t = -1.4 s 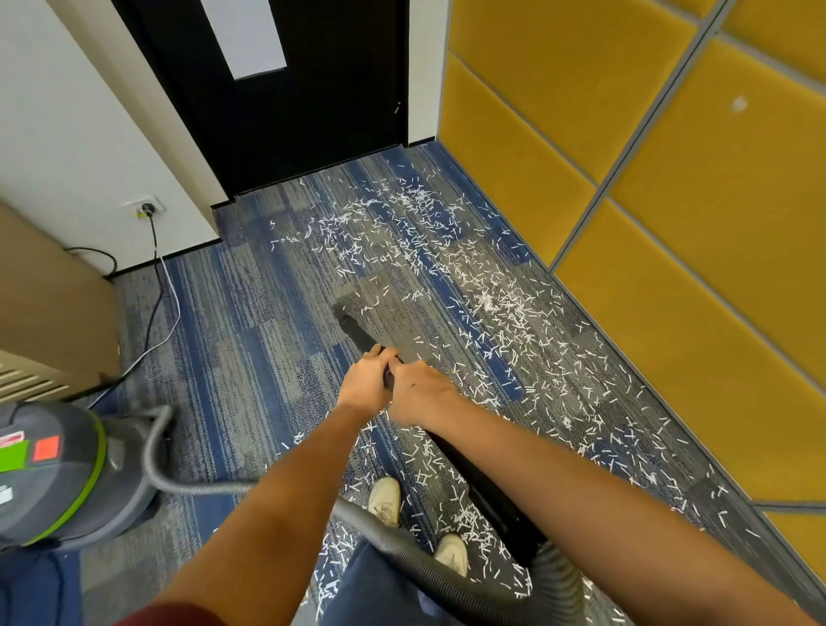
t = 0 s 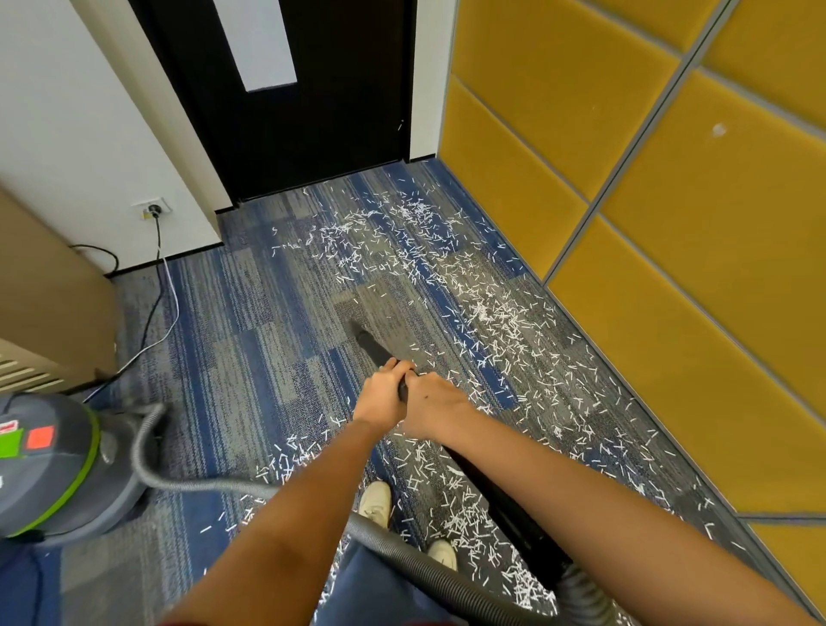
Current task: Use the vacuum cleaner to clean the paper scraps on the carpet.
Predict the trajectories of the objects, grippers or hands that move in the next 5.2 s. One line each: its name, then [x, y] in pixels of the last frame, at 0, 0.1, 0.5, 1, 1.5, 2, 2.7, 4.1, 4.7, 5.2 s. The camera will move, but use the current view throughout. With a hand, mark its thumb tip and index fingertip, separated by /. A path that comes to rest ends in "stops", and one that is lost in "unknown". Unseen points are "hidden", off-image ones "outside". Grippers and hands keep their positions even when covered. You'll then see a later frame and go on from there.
black vacuum wand with grey hose: [403, 388] [414, 391] [427, 399] [452, 381] [419, 344] [373, 325] [413, 304] [462, 294] [480, 298] [429, 275]
left hand: [403, 391]/[414, 376] [415, 392]/[428, 377] [424, 399]/[436, 386] [449, 381]/[464, 369] [416, 343]/[431, 330] [369, 328]/[385, 317] [409, 308]/[427, 295] [455, 299]/[469, 288] [470, 300]/[479, 292] [427, 279]/[436, 267]
right hand: [414, 418]/[411, 384] [426, 422]/[424, 386] [442, 427]/[433, 392] [465, 402]/[461, 374] [428, 359]/[428, 330] [373, 338]/[375, 314] [423, 311]/[426, 287] [478, 303]/[472, 285] [490, 309]/[485, 290] [446, 286]/[438, 262]

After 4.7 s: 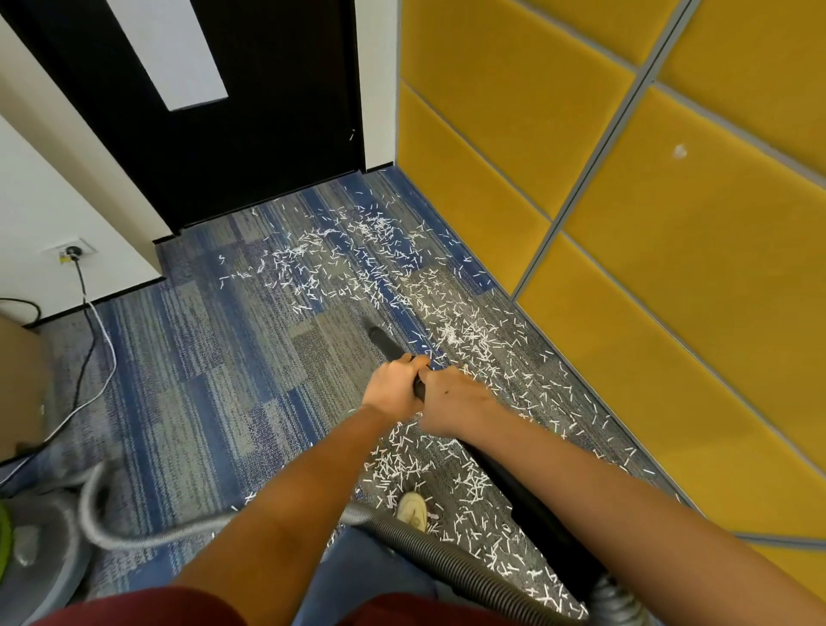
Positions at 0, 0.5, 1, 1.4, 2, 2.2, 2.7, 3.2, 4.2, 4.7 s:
black vacuum wand with grey hose: [421, 387] [360, 362] [325, 336] [341, 313] [340, 303] [304, 303] [310, 286] [316, 279] [290, 298] [293, 354]
left hand: [412, 384]/[424, 369] [361, 361]/[372, 343] [321, 338]/[337, 323] [344, 312]/[360, 303] [336, 304]/[352, 291] [304, 303]/[319, 289] [310, 289]/[326, 278] [316, 281]/[333, 271] [295, 300]/[311, 291] [298, 356]/[314, 340]
right hand: [428, 414]/[425, 383] [376, 386]/[367, 349] [329, 350]/[322, 326] [350, 326]/[348, 300] [338, 310]/[337, 288] [303, 311]/[303, 289] [309, 294]/[309, 271] [312, 286]/[315, 266] [289, 313]/[293, 292] [295, 372]/[295, 342]

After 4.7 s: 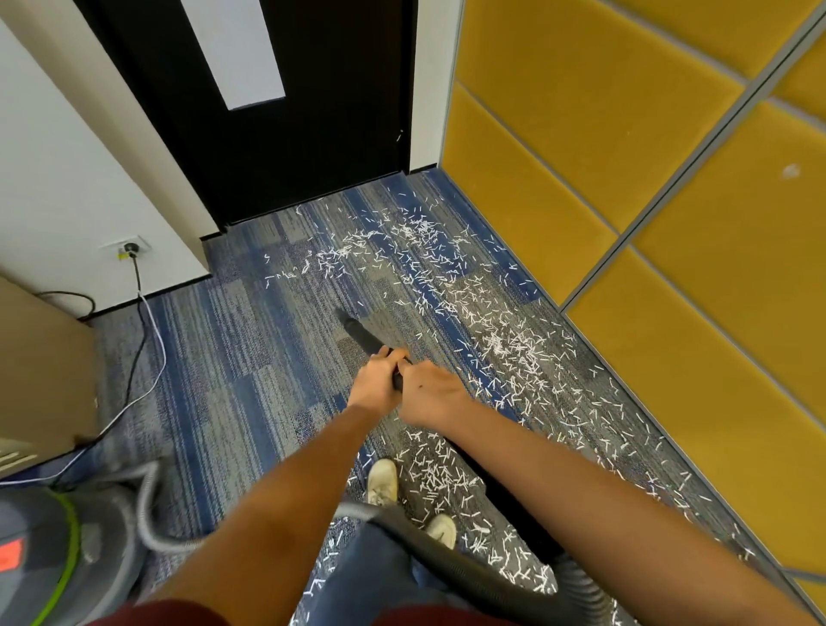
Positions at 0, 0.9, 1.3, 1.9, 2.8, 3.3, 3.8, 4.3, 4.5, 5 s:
black vacuum wand with grey hose: [398, 379] [437, 374] [470, 361] [478, 370] [525, 407] [475, 404] [534, 428] [494, 437] [506, 439] [507, 447]
left hand: [396, 380]/[410, 363] [430, 374]/[446, 358] [468, 361]/[484, 349] [474, 367]/[491, 354] [519, 405]/[537, 390] [471, 397]/[491, 379] [526, 427]/[542, 411] [489, 429]/[505, 414] [500, 430]/[517, 412] [506, 438]/[517, 423]
right hand: [411, 403]/[404, 369] [449, 396]/[445, 361] [479, 385]/[482, 350] [488, 392]/[487, 364] [534, 432]/[535, 398] [489, 433]/[489, 396] [544, 459]/[547, 423] [510, 476]/[509, 433] [526, 478]/[527, 437] [524, 489]/[528, 445]

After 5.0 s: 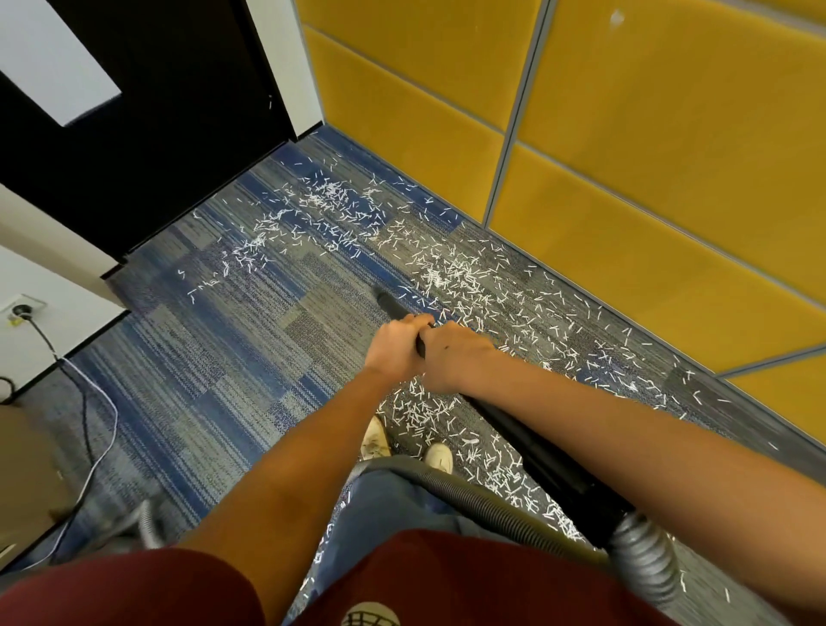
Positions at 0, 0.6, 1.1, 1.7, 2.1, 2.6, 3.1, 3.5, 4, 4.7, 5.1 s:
black vacuum wand with grey hose: [421, 346] [442, 341] [444, 303] [260, 247] [161, 237] [130, 236] [165, 230] [203, 196] [182, 224] [215, 205] [218, 206]
left hand: [423, 340]/[430, 325] [443, 338]/[455, 322] [446, 296]/[456, 286] [263, 252]/[272, 236] [166, 241]/[173, 227] [140, 237]/[142, 225] [173, 230]/[178, 219] [208, 201]/[219, 190] [187, 227]/[190, 214] [223, 210]/[230, 198] [224, 210]/[229, 197]
right hand: [434, 371]/[433, 336] [457, 364]/[457, 326] [450, 315]/[450, 287] [250, 251]/[248, 227] [154, 234]/[139, 220] [122, 228]/[106, 216] [159, 230]/[144, 209] [203, 196]/[193, 180] [183, 216]/[165, 205] [216, 206]/[203, 185] [218, 202]/[200, 186]

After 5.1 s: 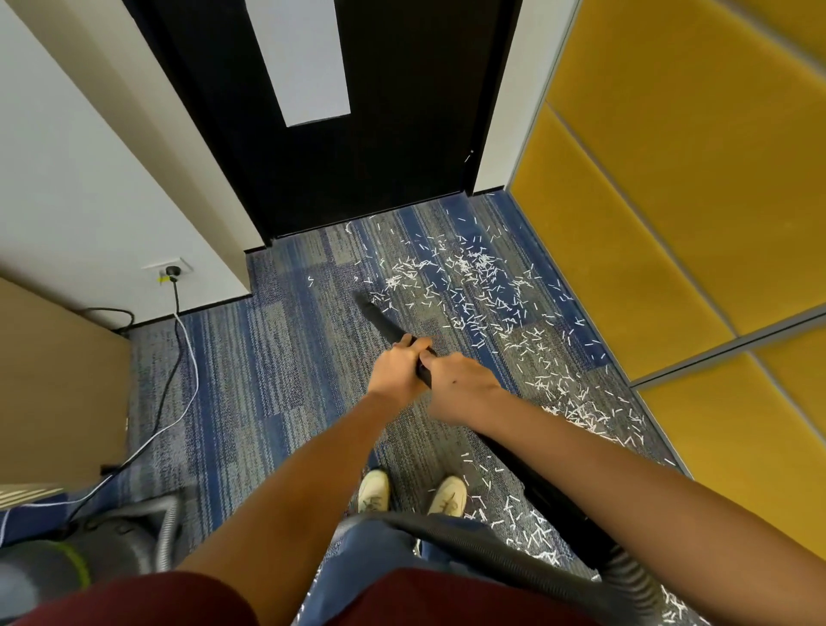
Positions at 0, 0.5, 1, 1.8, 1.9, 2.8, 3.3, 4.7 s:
black vacuum wand with grey hose: [423, 372] [462, 360] [399, 328] [371, 289] [389, 280] [344, 269] [396, 249] [386, 182]
left hand: [422, 365]/[432, 344] [455, 356]/[470, 342] [394, 328]/[407, 314] [373, 290]/[389, 276] [388, 284]/[405, 272] [343, 272]/[359, 259] [397, 258]/[412, 247] [386, 193]/[399, 188]
right hand: [438, 398]/[420, 351] [476, 386]/[463, 344] [408, 344]/[396, 311] [379, 302]/[373, 272] [394, 293]/[390, 265] [345, 278]/[341, 255] [398, 256]/[396, 237] [385, 177]/[383, 164]

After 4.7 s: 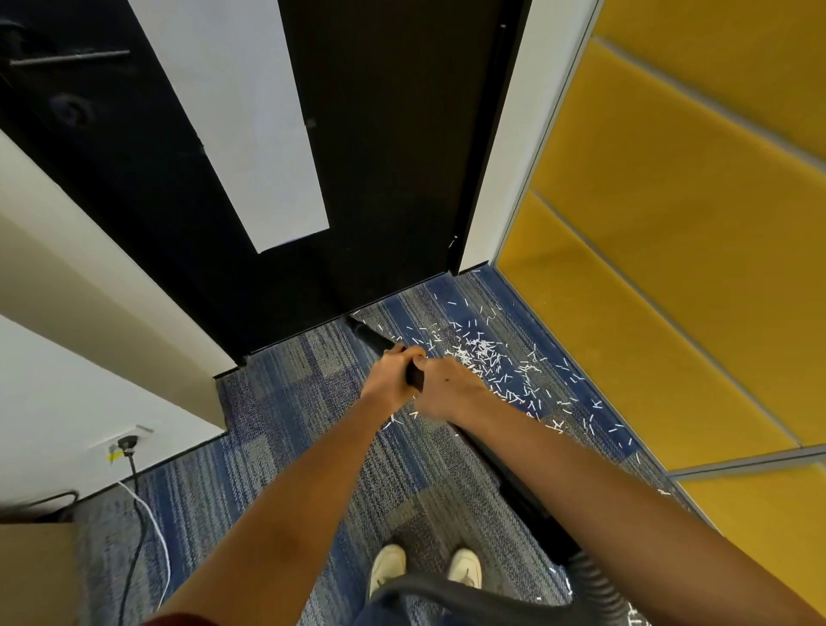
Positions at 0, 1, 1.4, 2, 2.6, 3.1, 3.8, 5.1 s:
black vacuum wand with grey hose: [416, 377] [448, 418] [517, 463] [543, 508] [512, 568] [589, 574] [638, 573] [496, 483]
left hand: [412, 378]/[426, 368] [447, 416]/[460, 406] [513, 463]/[530, 439] [530, 485]/[545, 463] [483, 536]/[492, 516] [563, 548]/[573, 522] [608, 546]/[624, 522] [481, 471]/[498, 453]
right hand: [426, 395]/[414, 365] [460, 453]/[460, 418] [531, 506]/[530, 466] [553, 581]/[566, 480] outside/[537, 567] outside/[632, 585] outside/[686, 606] [507, 542]/[499, 484]

